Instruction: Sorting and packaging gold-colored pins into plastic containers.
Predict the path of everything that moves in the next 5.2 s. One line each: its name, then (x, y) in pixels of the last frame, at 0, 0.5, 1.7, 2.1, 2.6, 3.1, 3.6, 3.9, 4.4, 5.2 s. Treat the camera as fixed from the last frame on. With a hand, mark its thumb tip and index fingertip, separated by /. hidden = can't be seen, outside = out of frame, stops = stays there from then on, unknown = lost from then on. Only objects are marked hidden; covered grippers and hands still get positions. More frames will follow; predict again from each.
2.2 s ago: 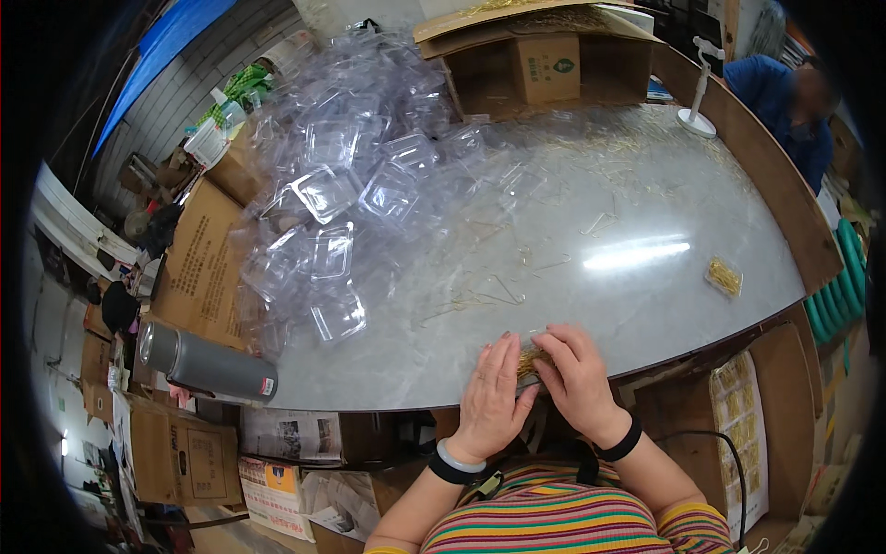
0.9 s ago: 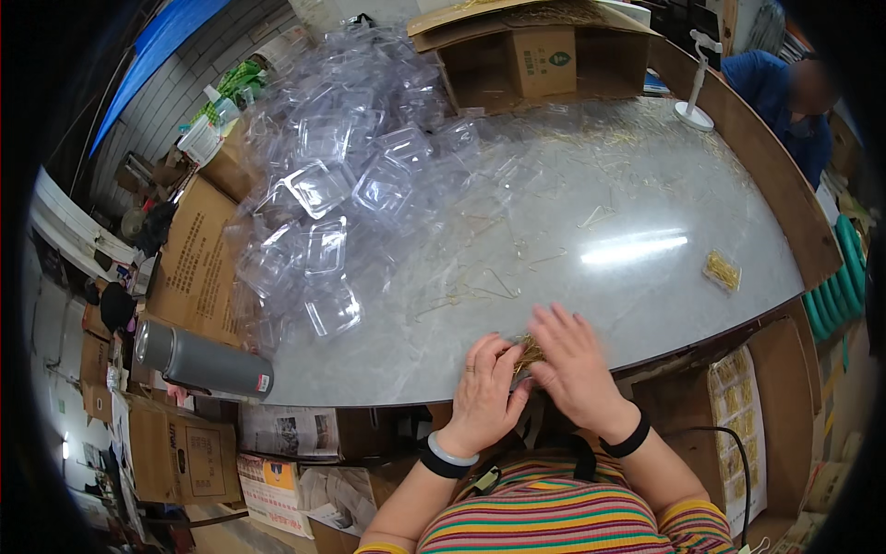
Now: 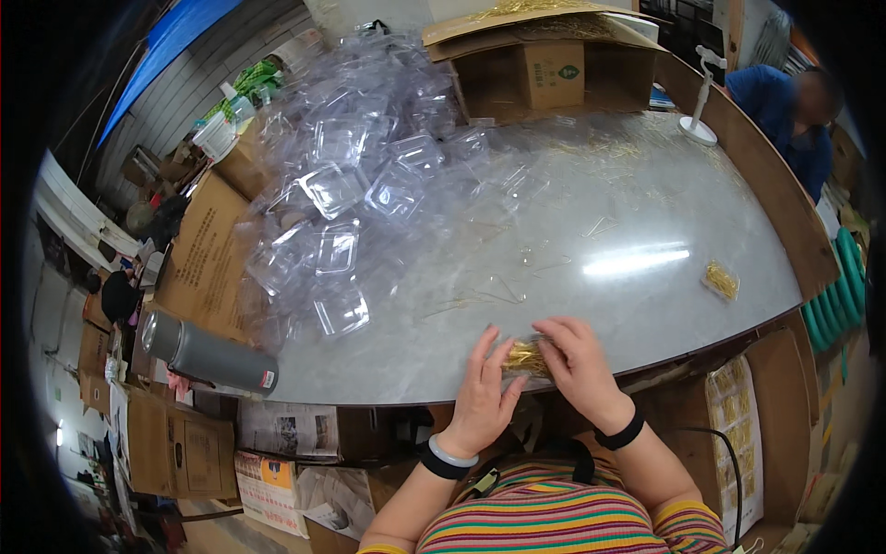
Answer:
clear plastic container of gold pins: (525, 357) (532, 354) (530, 357) (530, 363) (526, 361) (510, 362) (528, 351) (528, 352) (540, 345) (536, 362)
left hand: (523, 376)/(512, 344) (532, 372)/(511, 338) (528, 376)/(517, 341) (537, 384)/(517, 342) (528, 378)/(514, 343) (472, 386)/(481, 325) (524, 393)/(503, 355) (534, 395)/(513, 355) (535, 376)/(512, 328) (534, 380)/(529, 340)
right hand: (544, 342)/(540, 323) (563, 358)/(562, 339) (549, 374)/(544, 342) (553, 333)/(547, 309) (547, 365)/(539, 338) (507, 392)/(512, 343) (519, 377)/(533, 326) (518, 380)/(534, 326) (540, 376)/(566, 304) (542, 381)/(537, 334)

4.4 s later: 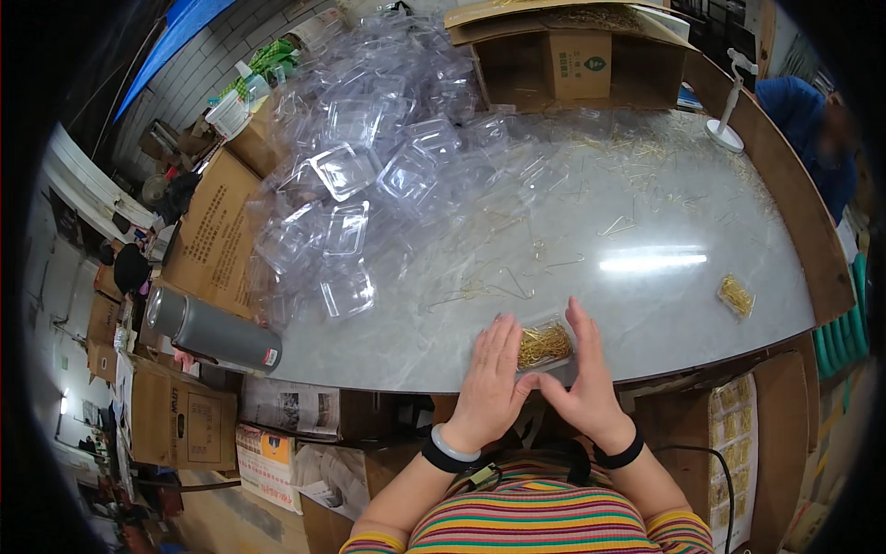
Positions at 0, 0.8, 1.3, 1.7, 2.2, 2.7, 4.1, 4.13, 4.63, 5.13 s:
clear plastic container of gold pins: (543, 345) (538, 361) (549, 358) (503, 347) (467, 329) (461, 322) stops
small bunch of loose gold pins: (486, 289) (486, 289) (526, 281) (557, 274) (557, 307) (551, 328) (553, 346) (551, 346) (552, 351) (544, 357)
left hand: (536, 375)/(516, 324) (535, 378)/(532, 338) (532, 379)/(536, 342) (497, 369)/(491, 326) (465, 362)/(442, 322) (524, 385)/(512, 351) (541, 368)/(548, 338) (540, 368)/(547, 338) (532, 369)/(538, 333) (528, 370)/(539, 348)
right hand: (541, 376)/(574, 305) (542, 382)/(541, 333) (503, 313)/(482, 275) (570, 337)/(556, 300) (557, 377)/(556, 337) (570, 362)/(566, 338) (571, 359)/(563, 337) (570, 356)/(560, 334) (577, 374)/(564, 336) (549, 369)/(538, 340)

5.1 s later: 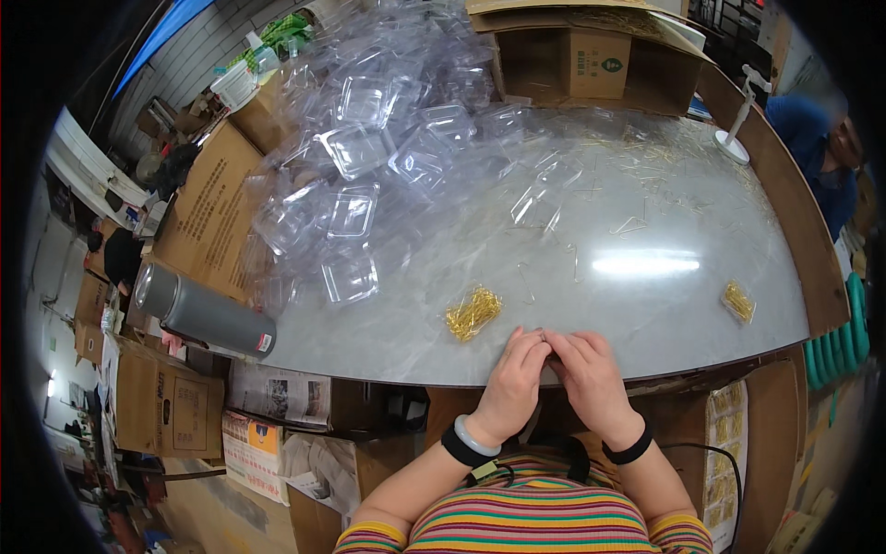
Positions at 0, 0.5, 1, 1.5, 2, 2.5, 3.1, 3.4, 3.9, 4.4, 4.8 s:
clear plastic container of gold pins: (472, 313) (472, 313) (472, 313) (472, 313) (472, 313) (472, 313) (472, 313) (472, 313) (472, 313) (473, 309) (515, 350)
small bunch of loose gold pins: (553, 352) (545, 359) (540, 355) (550, 362) (554, 366) (549, 364) (540, 373) (537, 379) (539, 377) (543, 357) (562, 333)
left hand: (536, 364)/(549, 342) (534, 376)/(540, 352) (531, 367)/(539, 341) (532, 361)/(541, 343) (530, 370)/(539, 350) (525, 367)/(536, 355) (529, 375)/(535, 366) (528, 381)/(531, 374) (529, 379)/(531, 372) (479, 335)/(461, 297) (511, 378)/(512, 329)
right hand: (557, 364)/(550, 335) (565, 384)/(560, 363) (554, 374)/(549, 358) (534, 402)/(523, 391) (567, 388)/(586, 352) (548, 385)/(551, 345) (543, 388)/(549, 365) (544, 390)/(545, 374) (544, 384)/(544, 377) (564, 364)/(568, 363) (580, 344)/(589, 342)

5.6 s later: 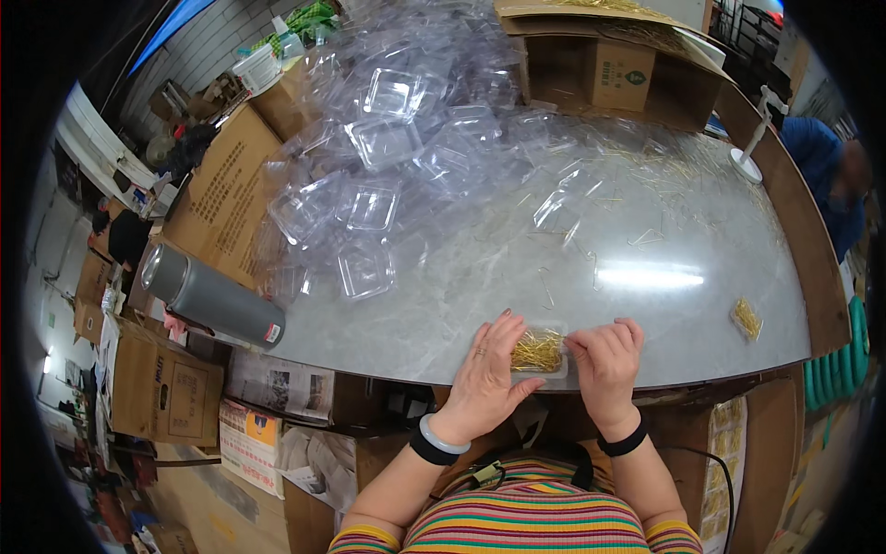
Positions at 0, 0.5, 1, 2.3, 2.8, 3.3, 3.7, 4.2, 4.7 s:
left hand: (537, 381)/(521, 322) (536, 378)/(516, 319) (535, 376)/(517, 319) (531, 376)/(539, 336) (535, 369)/(536, 339) (535, 375)/(541, 348) (530, 379)/(521, 336) stops
right hand: (571, 342)/(576, 339) (557, 342)/(561, 337) (551, 345)/(550, 336) (539, 352)/(543, 333) (528, 344)/(532, 336) (528, 340)/(532, 334) (537, 376)/(548, 323) (539, 370)/(541, 327) (540, 371)/(548, 324)

